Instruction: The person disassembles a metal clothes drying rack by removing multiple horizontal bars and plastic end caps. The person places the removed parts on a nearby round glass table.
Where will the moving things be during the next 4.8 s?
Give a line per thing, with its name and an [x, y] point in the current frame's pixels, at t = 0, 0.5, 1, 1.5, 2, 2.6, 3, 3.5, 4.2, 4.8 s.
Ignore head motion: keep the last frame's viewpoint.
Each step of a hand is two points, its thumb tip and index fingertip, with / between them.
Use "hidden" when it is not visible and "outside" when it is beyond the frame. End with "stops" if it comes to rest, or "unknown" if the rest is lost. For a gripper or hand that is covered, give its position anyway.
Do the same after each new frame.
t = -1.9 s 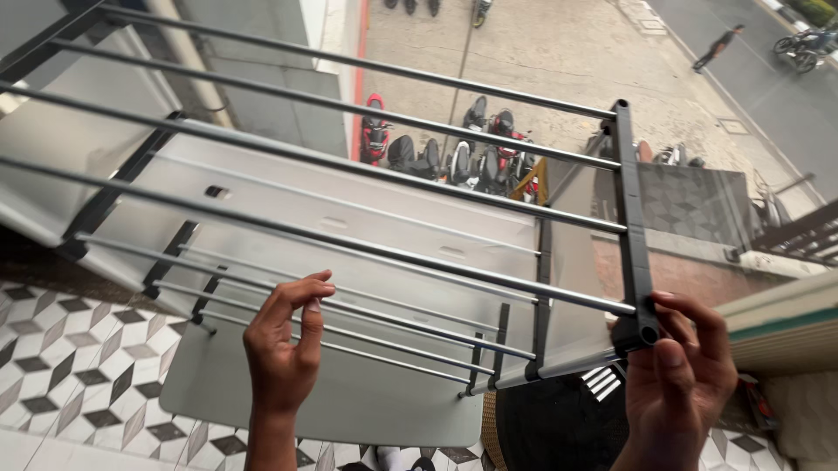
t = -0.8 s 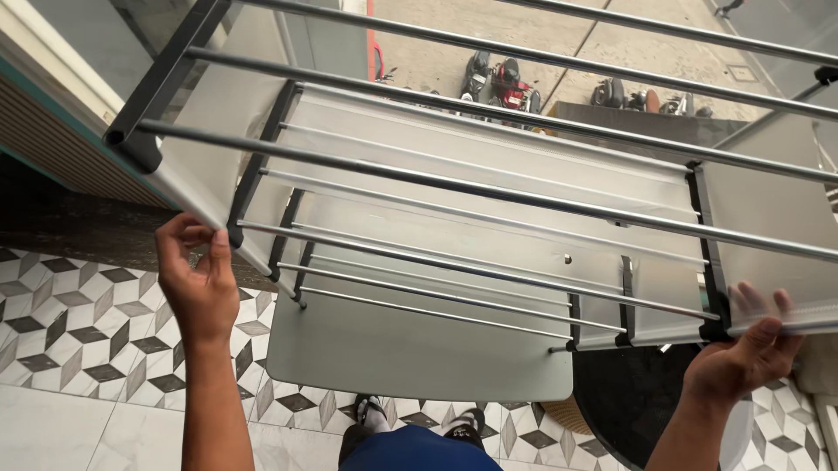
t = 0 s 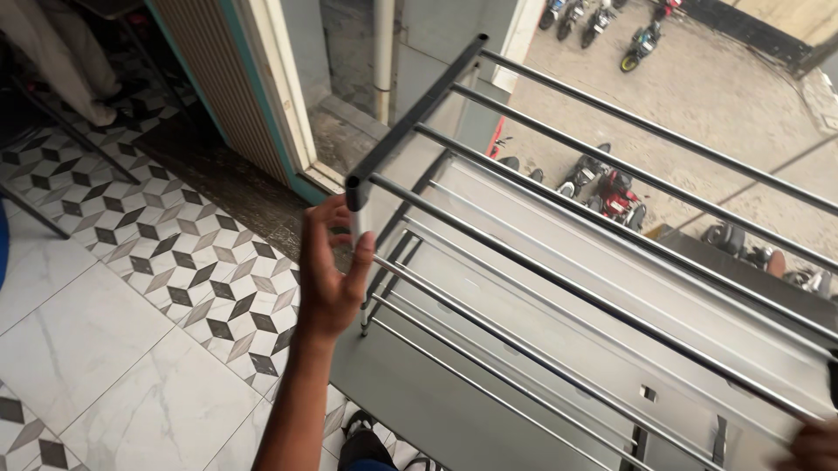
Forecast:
rack shelf section with three metal rods and a black end bracket: [622, 196] [622, 196] [622, 196] [683, 182] [692, 164] [705, 172] [705, 172] [706, 158] [706, 158] [799, 77]
single silver metal rod: [589, 304] [589, 304] [589, 304] [641, 259] [669, 269] [670, 314] [670, 314] hidden hidden hidden
left hand: [369, 237]/[348, 199] [458, 235]/[442, 236] [474, 240]/[459, 242] [473, 236]/[455, 242] [474, 231]/[444, 242] [410, 189]/[412, 197] [491, 86]/[506, 94] [513, 110]/[525, 118] [513, 107]/[505, 146] [517, 116]/[507, 149]
right hand: [676, 427]/[688, 396] [446, 304]/[449, 289] [443, 214]/[459, 233] [442, 206]/[452, 236] [453, 200]/[462, 233] [497, 209]/[499, 206] [573, 74]/[552, 72] [562, 18]/[535, 76] [574, 18]/[535, 77] outside

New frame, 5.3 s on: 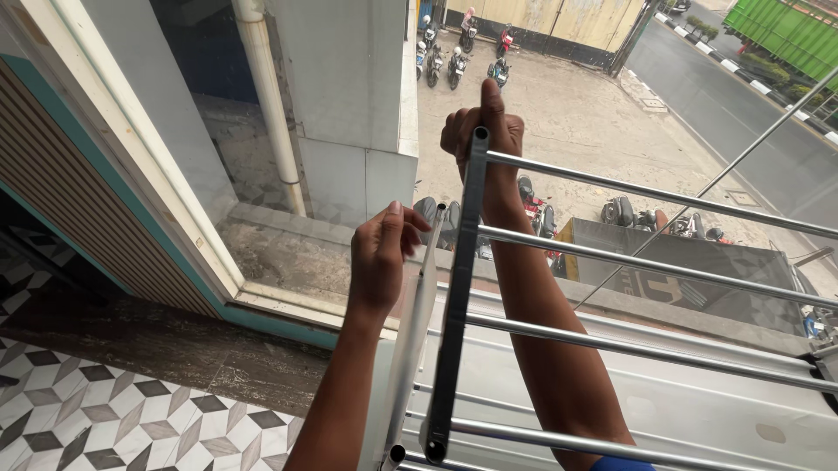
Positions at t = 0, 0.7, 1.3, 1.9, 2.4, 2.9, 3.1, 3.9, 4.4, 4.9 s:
rack shelf section with three metal rods and a black end bracket: [707, 281] [730, 253] [694, 455] outside outside outside outside outside outside outside
single silver metal rod: [668, 458] [709, 433] outside outside outside outside outside outside outside outside
left hand: [395, 203]/[425, 227] [482, 188]/[493, 170] [399, 372]/[420, 314] outside outside outside outside outside outside outside
right hand: [496, 87]/[470, 146] [497, 114]/[470, 125] outside outside outside outside outside outside outside outside

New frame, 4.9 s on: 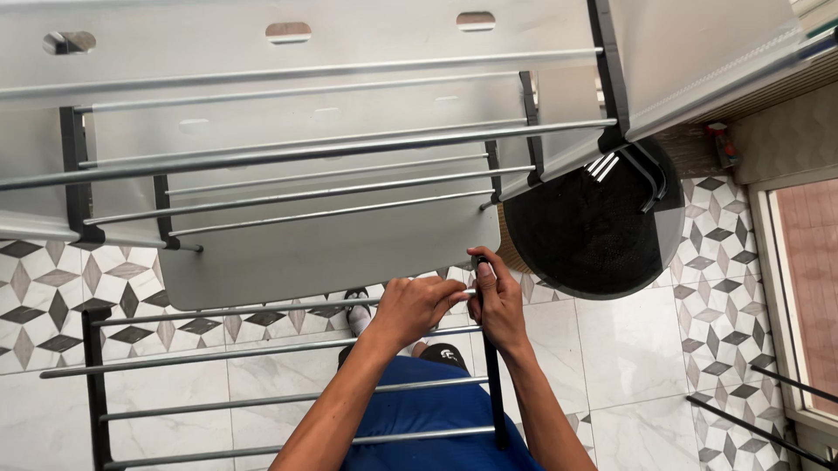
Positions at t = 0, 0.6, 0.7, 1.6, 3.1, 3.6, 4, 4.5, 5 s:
rack shelf section with three metal rods and a black end bracket: [281, 348] [290, 346] [299, 346] [286, 357] [361, 326] [363, 313] stops
black plastic end bracket: [491, 351] [496, 347] [499, 349] [501, 342] [555, 336] [568, 324] [574, 316] [571, 315] [567, 311]
single silver metal rod: [301, 447] [314, 435] [321, 432] [324, 440] [382, 409] [374, 414] [383, 413] stops
left hand: [468, 295]/[461, 289] [462, 285]/[457, 262] [453, 284]/[449, 260] [472, 323]/[459, 294] [143, 333]/[178, 322] [134, 324]/[177, 326] [169, 325]/[185, 323] [146, 324]/[186, 332] [149, 325]/[185, 333]
right hand: [484, 262]/[468, 249] [490, 263]/[472, 250] [494, 263]/[474, 250] [492, 258]/[472, 245] [553, 250]/[529, 238] [574, 247]/[555, 234] [577, 243]/[558, 231] [574, 240]/[556, 229] [568, 236]/[550, 226]

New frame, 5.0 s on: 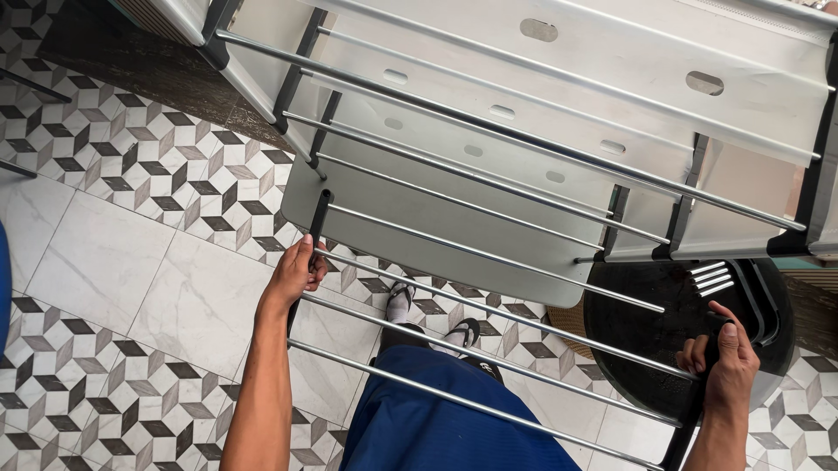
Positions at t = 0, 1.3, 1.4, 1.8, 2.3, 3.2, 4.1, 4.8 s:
rack shelf section with three metal rods and a black end bracket: [484, 306] [435, 311] [430, 316] [397, 332] [395, 339] [392, 345] [447, 296] [445, 274]
black plastic end bracket: [697, 399] [616, 380] [607, 378] [590, 342] [590, 341] [587, 345] [608, 352] [626, 335]
single silver metal rod: [471, 404] [441, 400] [443, 406] [430, 413] [436, 422] [436, 429] [482, 387] [462, 373]
left hand: [306, 234]/[324, 253] [536, 339]/[535, 318] [580, 361]/[574, 339] [576, 334]/[566, 324] [575, 337]/[555, 333] [564, 338]/[552, 347] [567, 312]/[563, 296] [557, 365]/[549, 352]
right hand: [732, 321]/[708, 304] [624, 291]/[608, 259] [608, 290]/[595, 258] [581, 310]/[575, 316] [579, 310]/[571, 318] [576, 316]/[564, 325] [591, 329]/[584, 338] [624, 309]/[607, 322]

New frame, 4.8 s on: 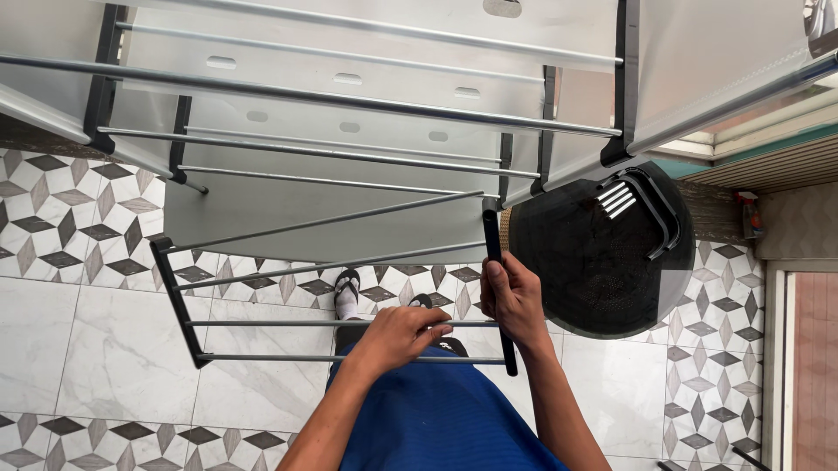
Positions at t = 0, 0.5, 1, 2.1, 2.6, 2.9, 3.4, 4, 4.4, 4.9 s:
rack shelf section with three metal rods and a black end bracket: [327, 266] [326, 242] [315, 200] [323, 206] [325, 212] [309, 211] [313, 193] [295, 210] [288, 209] [281, 191]
black plastic end bracket: [500, 288] [483, 283] [454, 254] [459, 263] [464, 280] [470, 292] [471, 284] [476, 290] [471, 300] [428, 274]
single silver metal rod: [356, 358] [318, 330] [297, 300] [301, 313] [306, 320] [309, 340] [332, 305] [319, 311] [320, 324] [354, 324]
left hand: [450, 331]/[446, 321] [437, 309]/[432, 306] [439, 280]/[435, 270] [445, 290]/[437, 295] [448, 302]/[440, 300] [448, 286]/[445, 289] [438, 277]/[439, 272] [421, 264]/[432, 253] [406, 257]/[427, 242] [394, 256]/[391, 244]
right hand: [493, 265]/[484, 280] [488, 249]/[474, 265] [456, 239]/[447, 262] [461, 251]/[452, 275] [466, 258]/[455, 288] [473, 281]/[463, 304] [476, 269]/[464, 291] [482, 271]/[470, 299] [477, 280]/[464, 306] [418, 276]/[416, 247]

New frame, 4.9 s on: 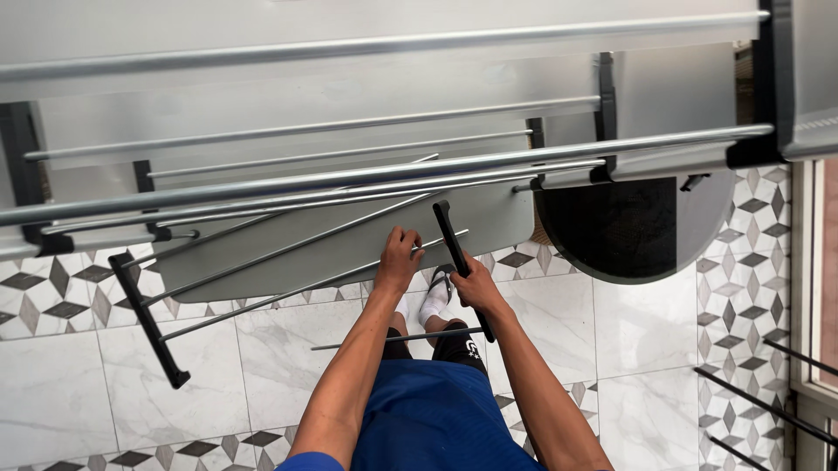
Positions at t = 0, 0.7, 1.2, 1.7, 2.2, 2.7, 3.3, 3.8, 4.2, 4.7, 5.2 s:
rack shelf section with three metal rods and a black end bracket: [288, 249] [281, 230] [307, 255] [277, 255] [275, 277] [289, 305] stops
black plastic end bracket: [465, 271] [474, 261] [482, 268] [504, 280] [572, 315] [673, 387] [547, 422] outside outside outside outside
single silver metal rod: [398, 339] [403, 322] [410, 320] [409, 317] [408, 370] [456, 421] outside outside outside outside outside
left hand: [423, 254]/[418, 242] [174, 307]/[153, 299] [240, 346]/[221, 337] [289, 347]/[271, 346] [312, 331]/[299, 323] [366, 413]/[364, 396] outside outside outside outside outside
right hand: [455, 275]/[446, 242] [461, 259]/[460, 246] [467, 266]/[468, 236] [486, 277]/[480, 254] [550, 309]/[537, 300] [645, 377]/[636, 379] [523, 400]/[523, 402] outside outside outside outside

